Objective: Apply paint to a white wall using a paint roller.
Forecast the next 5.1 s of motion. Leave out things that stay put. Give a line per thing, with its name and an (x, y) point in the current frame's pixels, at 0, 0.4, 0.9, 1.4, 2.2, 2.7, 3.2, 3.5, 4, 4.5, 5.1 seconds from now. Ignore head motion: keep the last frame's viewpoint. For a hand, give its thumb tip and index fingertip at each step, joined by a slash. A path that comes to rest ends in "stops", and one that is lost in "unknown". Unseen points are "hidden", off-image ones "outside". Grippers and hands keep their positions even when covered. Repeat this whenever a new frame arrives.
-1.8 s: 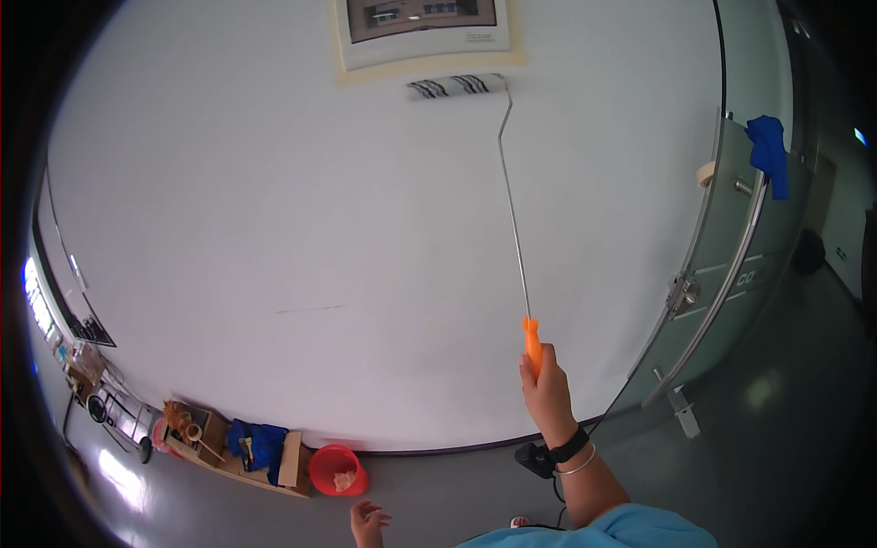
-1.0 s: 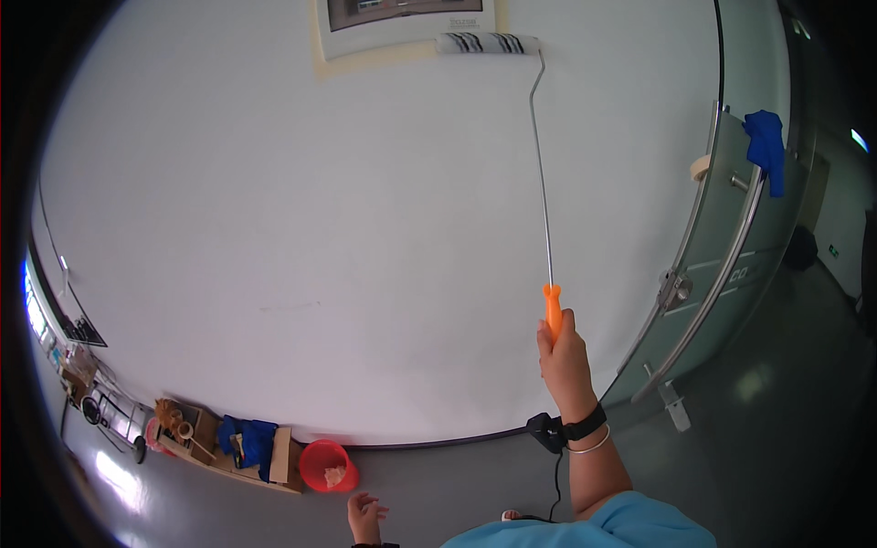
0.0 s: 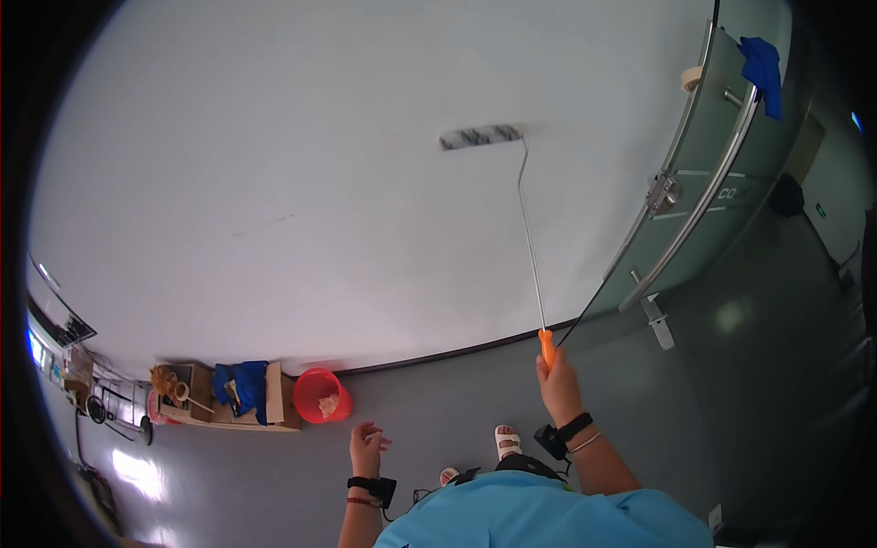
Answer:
paint roller with orange handle: (529, 244) (519, 282) (525, 232) (539, 129) (551, 101) (548, 196) (534, 266) (527, 287) (524, 273) (544, 170) (572, 77)
left hand: (377, 434)/(371, 424) (374, 436)/(368, 426) (378, 427)/(372, 415) (377, 424)/(369, 413) (378, 420)/(371, 409) (383, 436)/(378, 427) (383, 444)/(379, 435) (378, 446)/(375, 437) (375, 441)/(369, 432) (377, 414)/(373, 407) (366, 413)/(360, 410)
right hand: (540, 359)/(551, 357) (526, 384)/(537, 383) (531, 346)/(541, 347) (542, 264)/(554, 267) (558, 231)/(572, 236) (554, 322)/(564, 325) (538, 373)/(548, 373) (533, 385)/(545, 383) (529, 377)/(537, 377) (542, 292)/(552, 294) (574, 200)/(583, 208)

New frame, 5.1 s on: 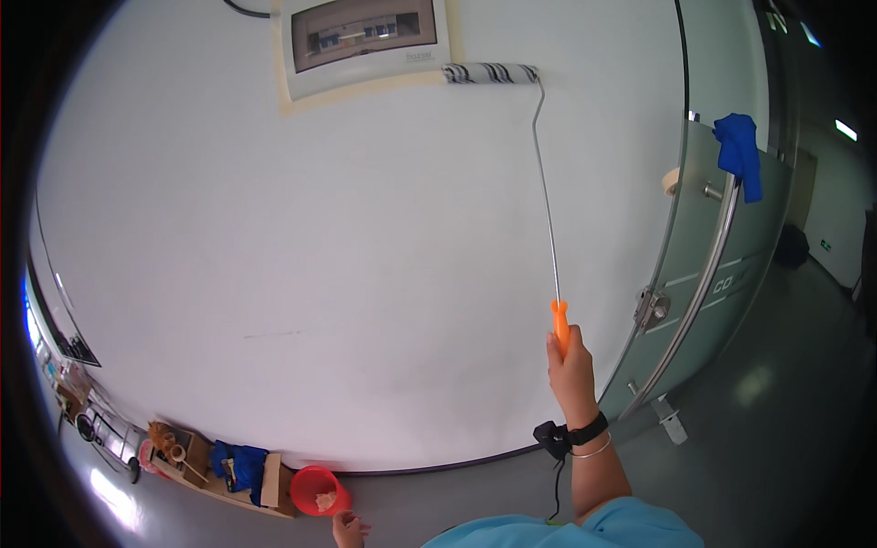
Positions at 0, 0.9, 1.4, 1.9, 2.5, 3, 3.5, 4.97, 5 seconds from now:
paint roller with orange handle: (548, 212) (557, 224) (549, 318) (540, 401) (544, 348) (553, 241) (568, 215) (554, 59) (554, 50)
left hand: (357, 515)/(351, 511) (362, 533)/(355, 529) (362, 538)/(357, 533) (358, 532)/(353, 527) (362, 520)/(356, 514) (361, 516)/(354, 507) (361, 525)/(356, 518) (369, 519)/(364, 512) (370, 519)/(364, 512)
right hand: (551, 336)/(561, 342) (559, 343)/(569, 348) (550, 430)/(562, 433) (539, 489)/(551, 486) (553, 448)/(565, 447) (554, 360)/(564, 365) (581, 335)/(589, 345) (571, 160)/(583, 179) (571, 147)/(582, 168)

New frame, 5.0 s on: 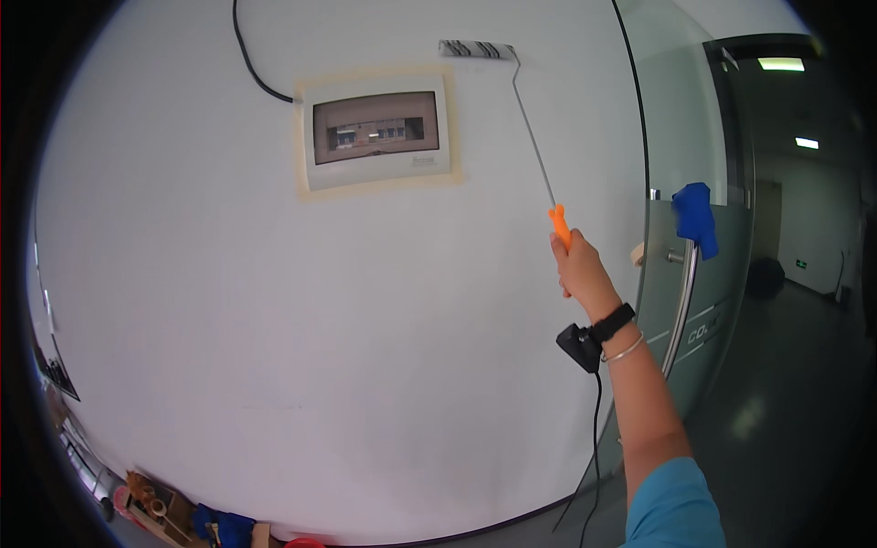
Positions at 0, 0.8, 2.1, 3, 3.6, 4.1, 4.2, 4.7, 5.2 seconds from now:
paint roller with orange handle: (537, 153) (523, 87) (532, 348) (523, 471) (530, 413) (540, 304) (544, 286) (545, 206) (534, 129)
right hand: (552, 238)/(562, 254) (534, 153)/(542, 169) (536, 445)/(546, 447) (533, 547)/(543, 545) (544, 500)/(553, 499) (550, 407)/(561, 410) (554, 388)/(565, 392) (565, 302)/(577, 309) (553, 208)/(562, 224)

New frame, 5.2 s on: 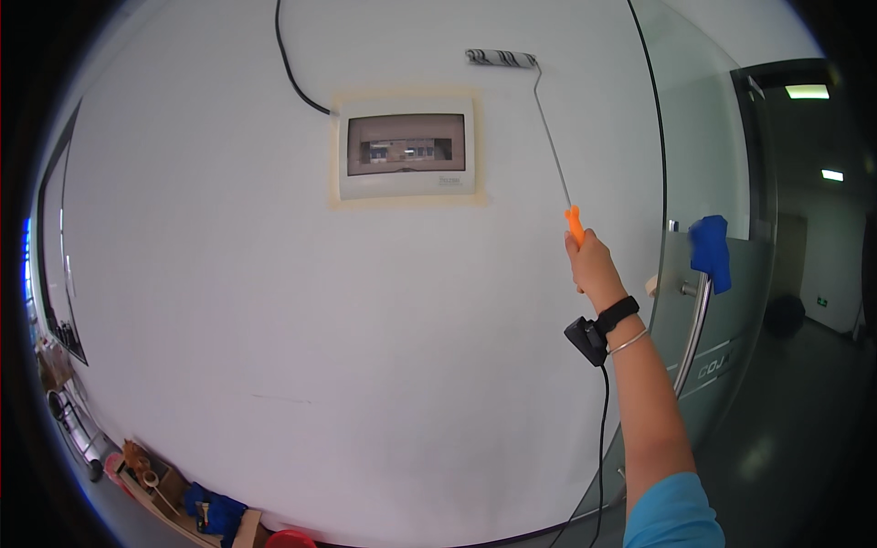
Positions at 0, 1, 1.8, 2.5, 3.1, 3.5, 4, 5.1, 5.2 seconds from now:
paint roller with orange handle: (555, 156) (526, 56) (538, 134) (547, 199) (485, 181) (466, 203) (483, 165) (477, 18) (466, 23)
right hand: (568, 235)/(577, 250) (533, 104)/(535, 129) (544, 207)/(553, 223) (554, 287)/(560, 301) (499, 279)/(508, 302) (486, 295)/(502, 276) (519, 267)/(534, 230) (499, 62)/(507, 57) (491, 75)/(500, 63)

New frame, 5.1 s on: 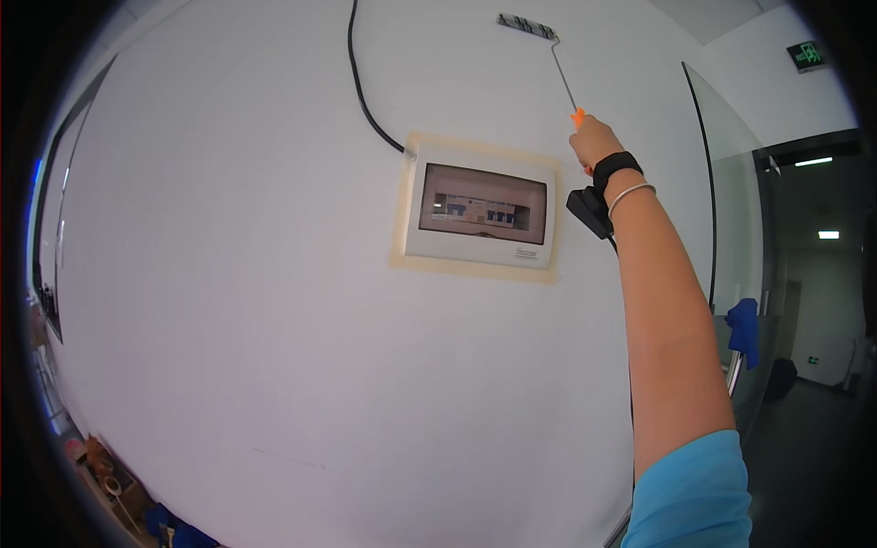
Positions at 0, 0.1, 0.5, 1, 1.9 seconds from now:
paint roller with orange handle: (566, 85) (554, 88) (575, 137) (595, 217) (632, 229)
right hand: (581, 135)/(586, 131) (572, 147)/(577, 135) (597, 215)/(601, 194) (622, 311)/(624, 289) (665, 320)/(665, 284)

